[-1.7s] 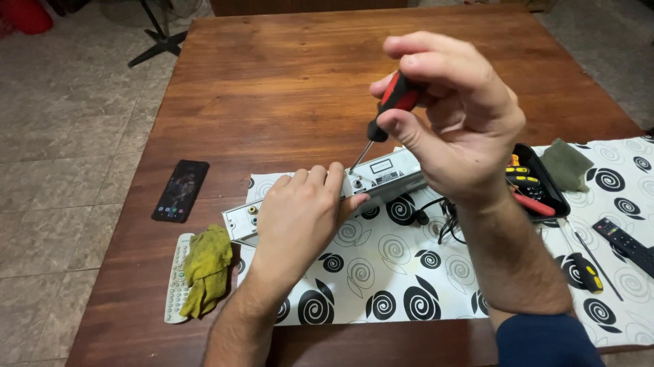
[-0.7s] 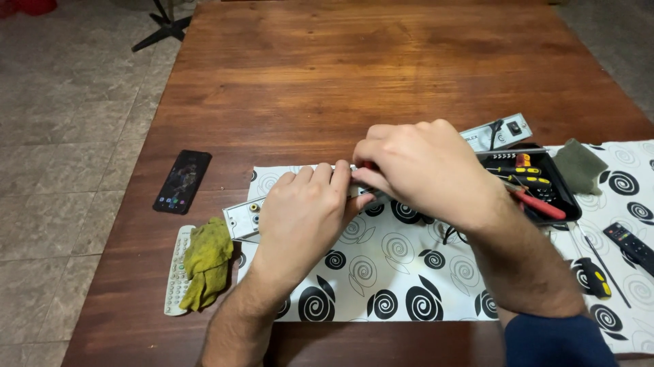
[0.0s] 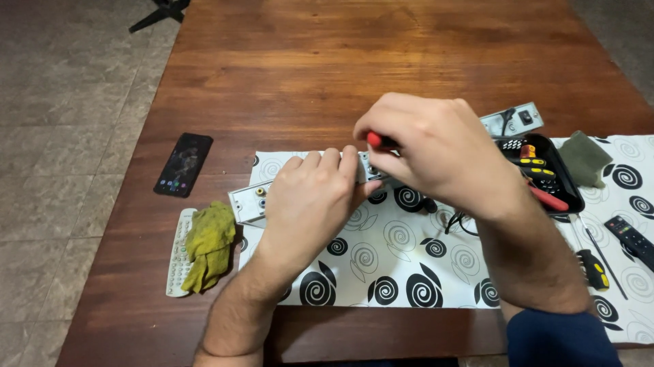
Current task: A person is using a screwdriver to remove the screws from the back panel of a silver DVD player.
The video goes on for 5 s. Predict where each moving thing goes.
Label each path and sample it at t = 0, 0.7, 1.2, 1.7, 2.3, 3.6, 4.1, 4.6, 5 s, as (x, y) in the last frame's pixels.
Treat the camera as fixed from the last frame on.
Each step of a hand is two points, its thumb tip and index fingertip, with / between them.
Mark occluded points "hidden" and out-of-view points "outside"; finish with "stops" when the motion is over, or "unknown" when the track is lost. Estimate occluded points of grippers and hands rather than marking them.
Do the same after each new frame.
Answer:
silver DVD player: (380, 167) (377, 168) (377, 161) (377, 167) (381, 174) (388, 172) (378, 164) (342, 201) (336, 196)
red and black screwdriver: (376, 141) (393, 153) (394, 156) (400, 173) (414, 179) (397, 182) (487, 147) (460, 200) (455, 190)
black power cord: (457, 220) (457, 220) (457, 220) (457, 220) (457, 220) hidden (474, 215) (442, 239) (451, 239)
small metal screw: hidden hidden hidden hidden (219, 179) hidden hidden (243, 181) (243, 181)
left hand: (384, 184)/(343, 166) (356, 153)/(350, 158) (342, 154)/(350, 152) (275, 239)/(284, 219) (214, 183)/(213, 186) (376, 195)/(374, 153) (388, 187)/(362, 152) (352, 220)/(323, 187) (428, 204)/(392, 157)
right hand: (370, 152)/(366, 140) (369, 154)/(371, 156) (366, 168)/(363, 139) (368, 183)/(370, 150) (382, 191)/(381, 154) (388, 175)/(373, 157) (453, 168)/(471, 113) (418, 203)/(441, 156) (422, 189)/(437, 151)

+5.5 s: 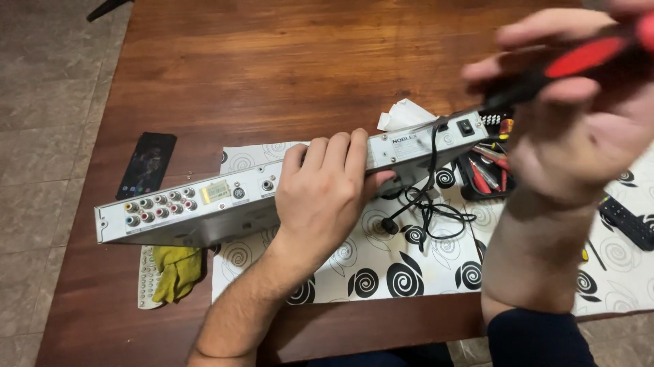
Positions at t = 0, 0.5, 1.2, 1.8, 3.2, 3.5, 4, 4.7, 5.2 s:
silver DVD player: (294, 181) (295, 186) (311, 245) (313, 248) (303, 227) (300, 217) (303, 224) (335, 243) (339, 242)
red and black screwdriver: (542, 76) (486, 55) (559, 197) (556, 226) (475, 241) (466, 217) (560, 212) (607, 236) (545, 261)
black power cord: (429, 206) (429, 206) (429, 206) (429, 206) (429, 206) (429, 206) (429, 206) (462, 232) (454, 235)
left hand: (396, 174)/(358, 134) (399, 178)/(360, 140) (382, 204)/(379, 207) (392, 213)/(383, 208) (413, 220)/(376, 178) (410, 210)/(371, 168) (414, 221)/(374, 174) (418, 241)/(378, 204) (387, 254)/(352, 222)
right hand: (474, 89)/(492, 30) (531, 31)/outside (603, 220)/(634, 124) (558, 258)/(549, 181) (487, 274)/(539, 263) (497, 237)/(521, 246) (615, 240)/(630, 190) (631, 260)/outside (549, 279)/(568, 290)

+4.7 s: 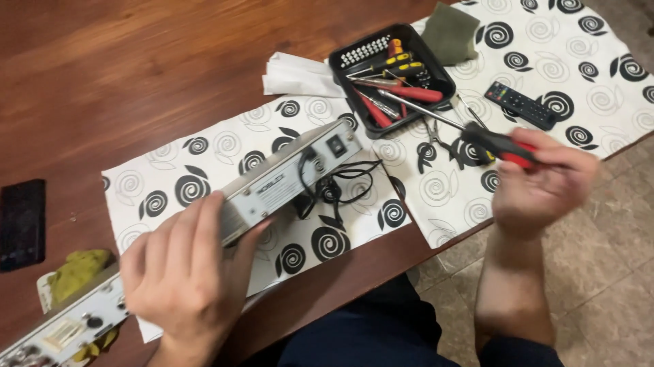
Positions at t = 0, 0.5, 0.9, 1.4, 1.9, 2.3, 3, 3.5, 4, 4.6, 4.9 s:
silver DVD player: (163, 260) (179, 259) (193, 241) (199, 235) (217, 218) (204, 222) (191, 212) (208, 207) (226, 211) stops
red and black screwdriver: (480, 139) (455, 176) (451, 174) (453, 171) (453, 172) (453, 172) (453, 172) (453, 172) hidden hidden hidden
black power cord: (335, 187) (354, 183) (350, 178) (350, 178) (350, 178) (350, 178) (350, 178) (350, 182) (395, 168) (395, 170) (391, 173)
left hand: (271, 218)/(217, 194) (267, 235)/(212, 219) (251, 238)/(195, 218) (247, 243)/(186, 217) (273, 209)/(233, 187) (284, 212)/(244, 179) (268, 210)/(276, 188) (287, 199)/(297, 188) (304, 223)/(317, 205) (310, 249)/(322, 206) (355, 238)/(354, 195)
right hand: (509, 154)/(547, 157) (466, 190)/(482, 195) (461, 189)/(471, 196) (460, 173)/(468, 173) (309, 178)/(322, 115) (345, 147)/(320, 128) (340, 159)/(332, 155) (345, 211)/(357, 208) (410, 200)/(404, 178) (416, 184)/(414, 155) (399, 159)/(400, 137)

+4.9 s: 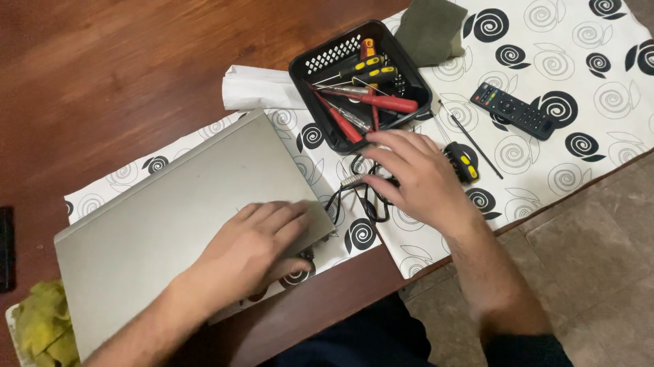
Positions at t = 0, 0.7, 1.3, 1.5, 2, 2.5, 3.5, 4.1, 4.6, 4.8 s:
black and yellow screwdriver: (360, 67) (356, 62) (334, 33) (343, 52) (356, 103) (369, 112) stops
black and yellow screwdriver: (375, 75) (375, 75) (375, 75) (375, 75) (375, 75) (353, 65) (377, 126) (396, 158) (382, 155) (354, 176)
left hand: (311, 269)/(310, 221) (341, 87)/(349, 74) (345, 57)/(338, 58) (351, 72)/(344, 73) (360, 106)/(361, 91) (335, 73)/(342, 60) (382, 118)/(387, 111) (388, 155)/(400, 149) (254, 278)/(247, 230) (235, 269)/(234, 235)
right hand: (362, 178)/(362, 155) (357, 173)/(358, 150) (359, 172)/(361, 153) (360, 172)/(361, 147) (360, 170)/(361, 147) (360, 171)/(362, 147) (380, 151)/(387, 132) (381, 148)/(383, 135) (368, 159)/(370, 145) (347, 189)/(349, 176)

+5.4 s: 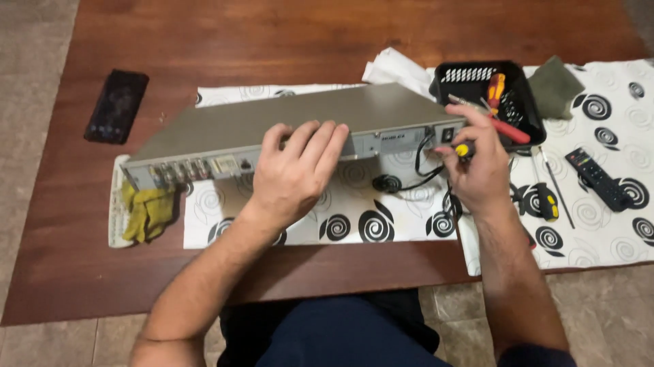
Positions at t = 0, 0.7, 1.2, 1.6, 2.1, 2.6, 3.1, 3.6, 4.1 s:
silver DVD player: (291, 133) (284, 112) stops
black and yellow screwdriver: (463, 150) (462, 91) (458, 104) (449, 104) (435, 110) (426, 107) (424, 105) (413, 114) (441, 113)
left hand: (333, 150)/(344, 130) (339, 105)/(352, 82) (332, 102)/(351, 85) (332, 102)/(352, 84) (332, 103)/(351, 85) (337, 102)/(353, 88) stops
right hand: (434, 143)/(457, 144) (458, 95)/(480, 87) (440, 113)/(488, 75) (430, 114)/(464, 81) (416, 125)/(447, 89) (432, 119)/(435, 100) (428, 142)/(428, 100) (414, 137)/(417, 128) (430, 128)/(465, 89)

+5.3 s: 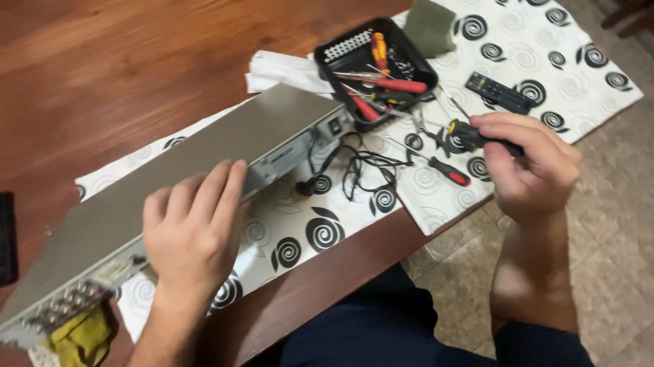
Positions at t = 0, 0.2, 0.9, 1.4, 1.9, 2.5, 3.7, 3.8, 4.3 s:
silver DVD player: (179, 209) (204, 213) (223, 199) (219, 207) (219, 207) (219, 207) (219, 207) (217, 212) (208, 209)
red and black screwdriver: (435, 164) (435, 164) (435, 164) (435, 164) (435, 164) (458, 159) (460, 161) (460, 160) (462, 174)
black and yellow screwdriver: (472, 135) (484, 152) (461, 163) (467, 155) (464, 163) (446, 148) stops
left hand: (252, 193)/(241, 163) (284, 220)/(273, 199) (318, 241)/(311, 214) (405, 210)/(398, 199) (418, 138)/(415, 128) (419, 122)/(427, 101) (318, 235)/(328, 196) (286, 241)/(297, 203) (245, 212)/(254, 182)
right hand: (491, 134)/(484, 128) (490, 156)/(483, 146) (464, 166)/(460, 159) (475, 156)/(470, 151) (464, 160)/(468, 155) (461, 166)/(470, 162) (468, 172)/(474, 158) (467, 172)/(473, 158) (484, 190)/(483, 158)

